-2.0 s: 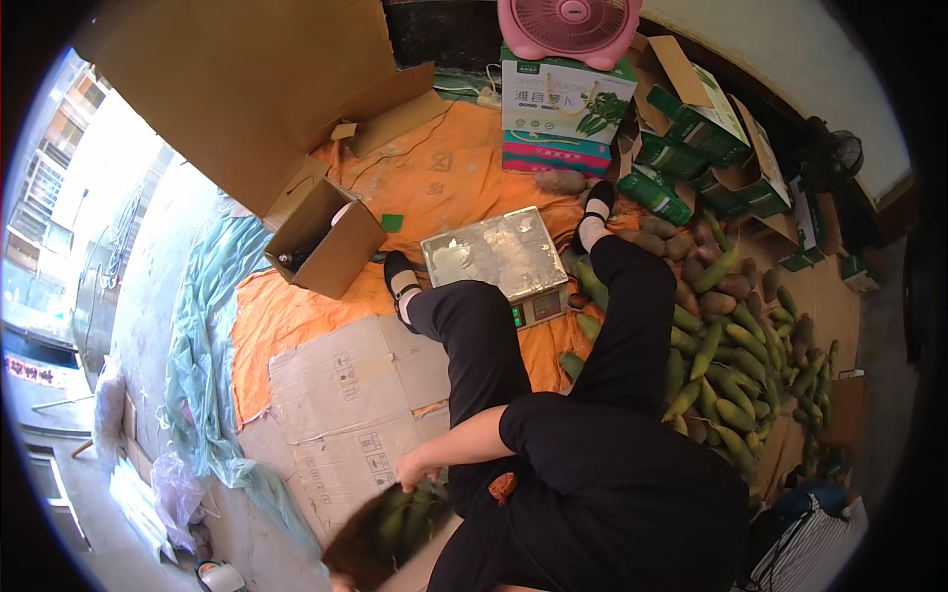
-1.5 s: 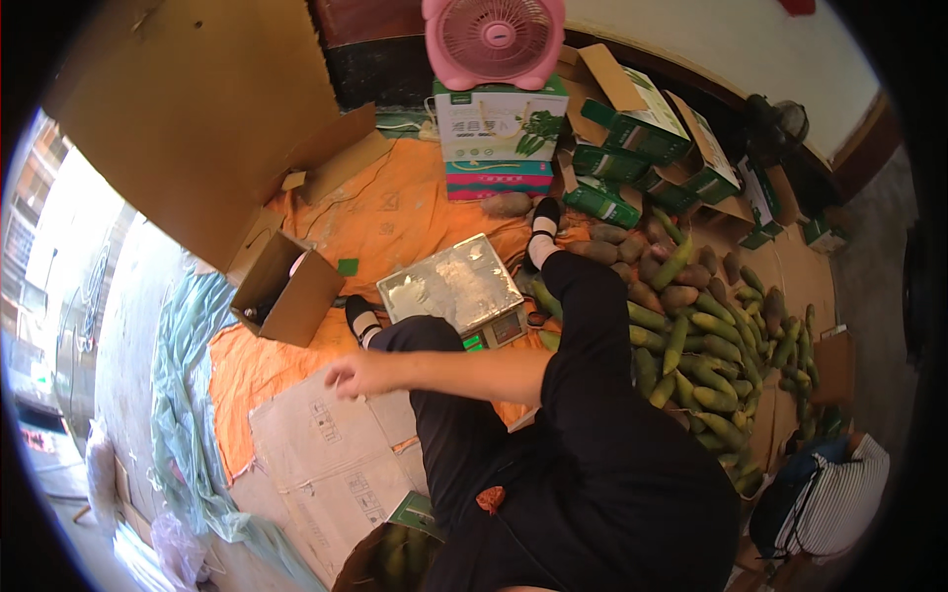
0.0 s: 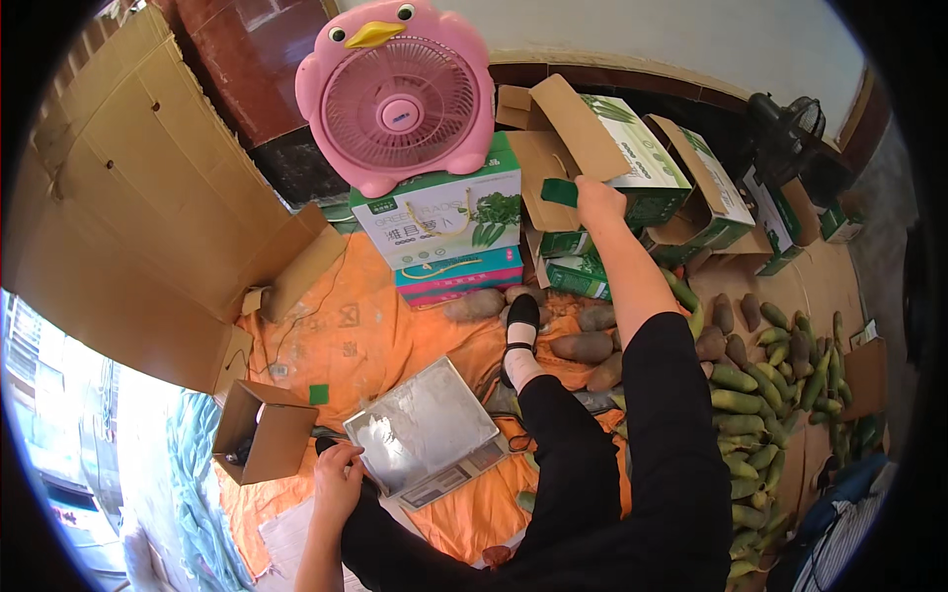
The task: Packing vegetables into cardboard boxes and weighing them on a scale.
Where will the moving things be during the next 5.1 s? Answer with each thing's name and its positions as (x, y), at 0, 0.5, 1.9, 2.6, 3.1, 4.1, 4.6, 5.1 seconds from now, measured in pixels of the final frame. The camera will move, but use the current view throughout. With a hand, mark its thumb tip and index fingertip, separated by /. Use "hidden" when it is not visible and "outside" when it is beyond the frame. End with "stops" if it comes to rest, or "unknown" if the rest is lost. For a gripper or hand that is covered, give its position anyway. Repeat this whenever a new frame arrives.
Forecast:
green and white cardboard box with yellow handles: (607, 155) (618, 210) outside (357, 487) (371, 445) (396, 456) (393, 461) (382, 468)
dark green radish with long root: hidden hidden hidden hidden (666, 495) (666, 495) (665, 490) (671, 469)
left hand: (357, 464)/(358, 455) (359, 469)/(358, 458) (321, 481)/(319, 471) (407, 521)/(370, 481) (391, 497)/(383, 466) (333, 483)/(302, 456) (364, 493)/(314, 444) (371, 495)/(319, 445)
right hand: (584, 195)/(580, 186) (657, 253)/(657, 243) (422, 370)/(396, 359) (416, 563)/(393, 541) (503, 514)/(491, 498) (645, 520)/(646, 516) (649, 514)/(647, 507) (666, 467)/(665, 465)

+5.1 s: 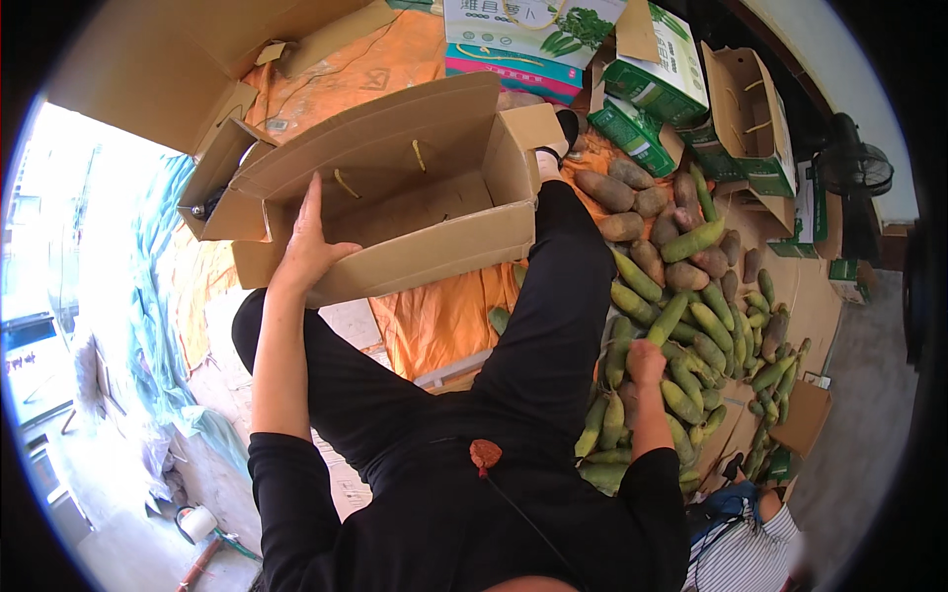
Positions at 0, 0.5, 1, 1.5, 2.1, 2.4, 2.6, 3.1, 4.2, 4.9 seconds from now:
dark green radish with long root: (647, 352) (678, 197) (422, 175) (433, 188) (444, 203) (450, 210) stops
green radish: hidden hidden hidden hidden hidden (633, 380) (632, 373) (670, 218) hidden hidden
right hand: (638, 351)/(637, 349) (753, 194)/(736, 181) (395, 185)/(396, 185) (502, 189)/(492, 169) (601, 403)/(615, 388) (612, 402)/(613, 397) (616, 389)/(619, 382) (705, 251)/(715, 216) (638, 227)/(641, 209) (606, 357)/(632, 348)

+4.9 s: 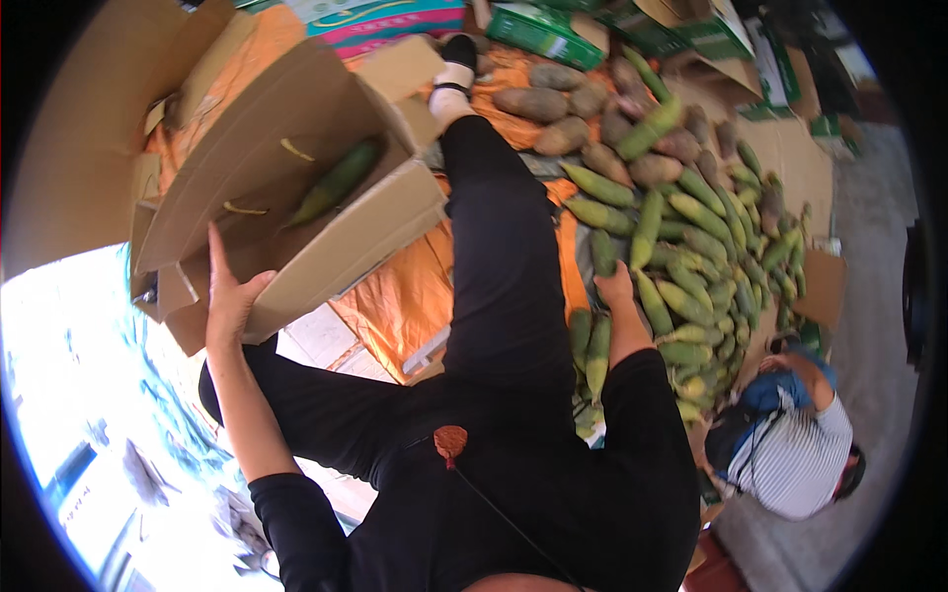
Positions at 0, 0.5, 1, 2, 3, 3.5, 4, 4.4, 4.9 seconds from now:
short green radish: (603, 255) (603, 255) (607, 176) (259, 247) (305, 247) stops
long light green radish: (646, 229) (646, 229) (646, 229) (646, 229) (642, 224) (643, 225) (632, 179) (428, 125) (305, 216)
left hand: (269, 273)/(210, 221) (283, 282)/(216, 222) (287, 278)/(218, 223) (285, 267)/(212, 215) (271, 278)/(208, 225) (281, 286)/(209, 226) (287, 281)/(213, 225) (291, 277)/(215, 224) (286, 271)/(215, 216)
right hand: (594, 279)/(619, 260) (583, 272)/(606, 257) (593, 199)/(620, 165) (277, 255)/(267, 230) (630, 247)/(653, 254) (629, 237)/(635, 243) (647, 215)/(640, 213) (484, 152)/(483, 130) (330, 152)/(336, 120)

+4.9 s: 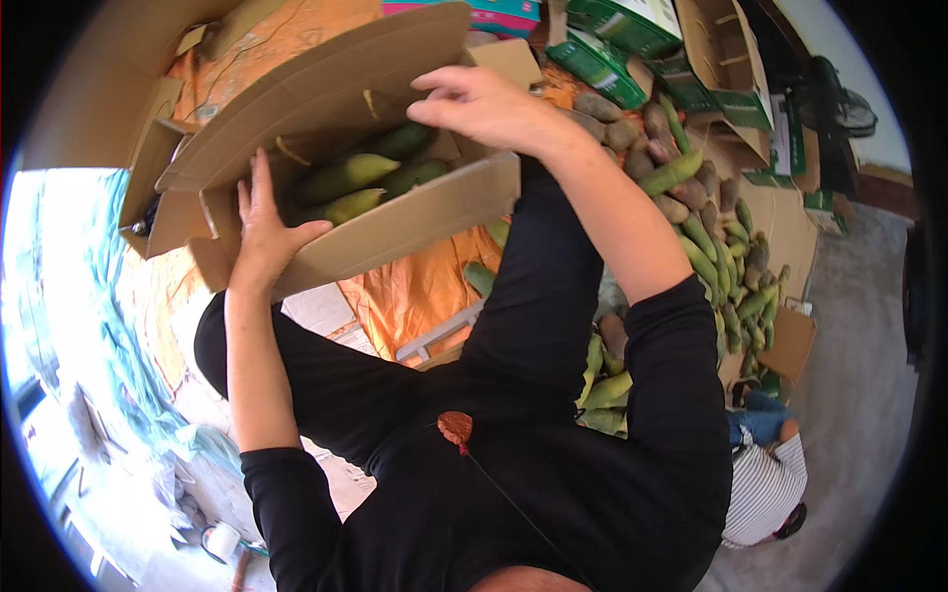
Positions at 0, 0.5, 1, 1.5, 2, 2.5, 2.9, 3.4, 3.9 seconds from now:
green radish with long thin root: (607, 241) (603, 240) (598, 240) (610, 256) (623, 210) (651, 64) (406, 132) (413, 161) (413, 161)
right hand: (425, 114)/(428, 86) (602, 228)/(606, 224) (584, 240)/(590, 226) (580, 236)/(584, 227) (630, 198)/(635, 196) (751, 89)/(765, 79) (407, 127)/(395, 115) (648, 157)/(648, 147) (596, 307)/(608, 307)

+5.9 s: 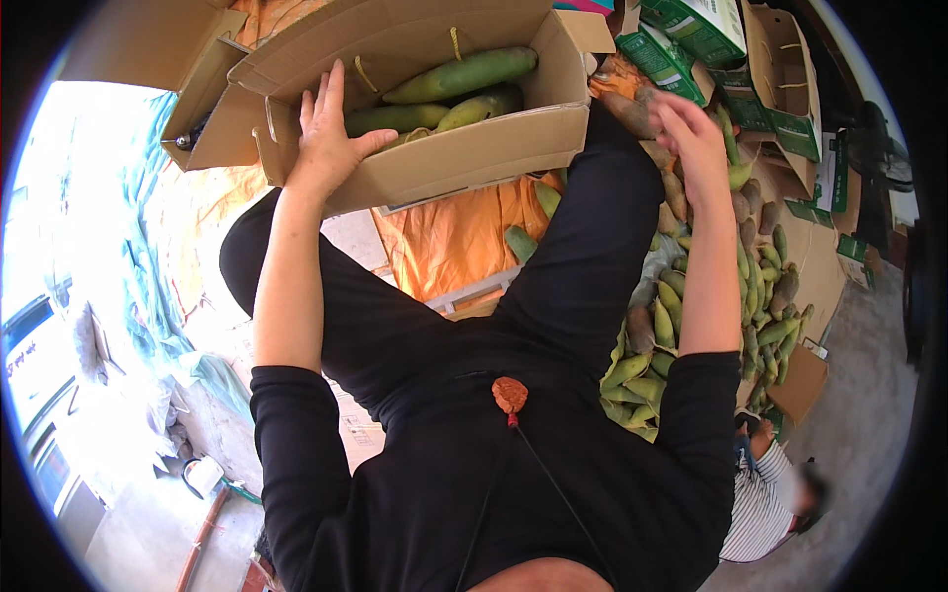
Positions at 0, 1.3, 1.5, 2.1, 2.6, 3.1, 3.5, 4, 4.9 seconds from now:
green and white cardboard box with yellow handles: (422, 101) (433, 89) (430, 86) (431, 83) (425, 90) stops
tapered green radish: hidden (612, 284) (601, 287) (598, 286) (687, 180) (409, 116) stops
left hand: (390, 138)/(336, 65) (348, 104)/(317, 61) (344, 107)/(311, 65) (346, 109)/(310, 63) (339, 100)/(303, 61) (298, 86)/(283, 60) (323, 85)/(306, 55) (323, 106)/(314, 64) (283, 198)/(276, 132)
right hand: (660, 106)/(652, 98) (599, 285)/(604, 285) (603, 277)/(622, 281) (589, 294)/(611, 298) (686, 215)/(718, 192) (467, 114)/(464, 94) (654, 211)/(659, 200) (593, 283)/(598, 277) (605, 268)/(602, 261)

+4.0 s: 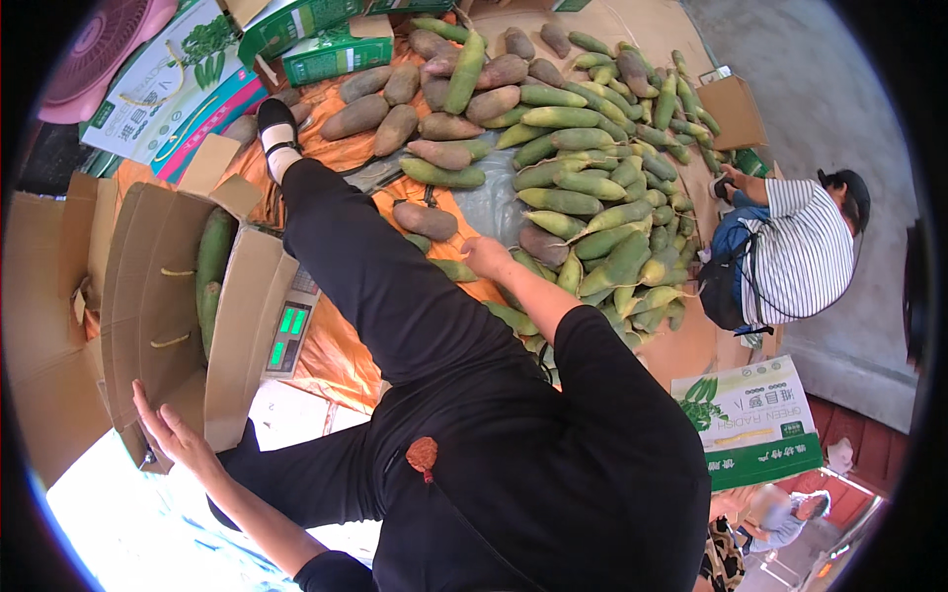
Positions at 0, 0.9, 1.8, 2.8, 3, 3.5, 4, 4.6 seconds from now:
green and white cardboard box with yellow handles: (195, 303) (195, 303) (195, 303) (201, 317) (202, 314) (152, 348) (168, 495) (378, 528)
left hand: (157, 406)/(134, 387) (179, 481)/(153, 447) (209, 447)/(182, 439) (165, 399)/(182, 408) (179, 403)/(190, 420) (131, 440)/(142, 450) (219, 591)/(220, 583) (414, 578)/(419, 575)
right hand: (463, 260)/(463, 251) (458, 241)/(453, 237) (450, 227)/(446, 223) (244, 210)/(266, 189) (242, 201)/(260, 185) (144, 214)/(165, 192) (127, 446)/(125, 430) (360, 506)/(356, 499)

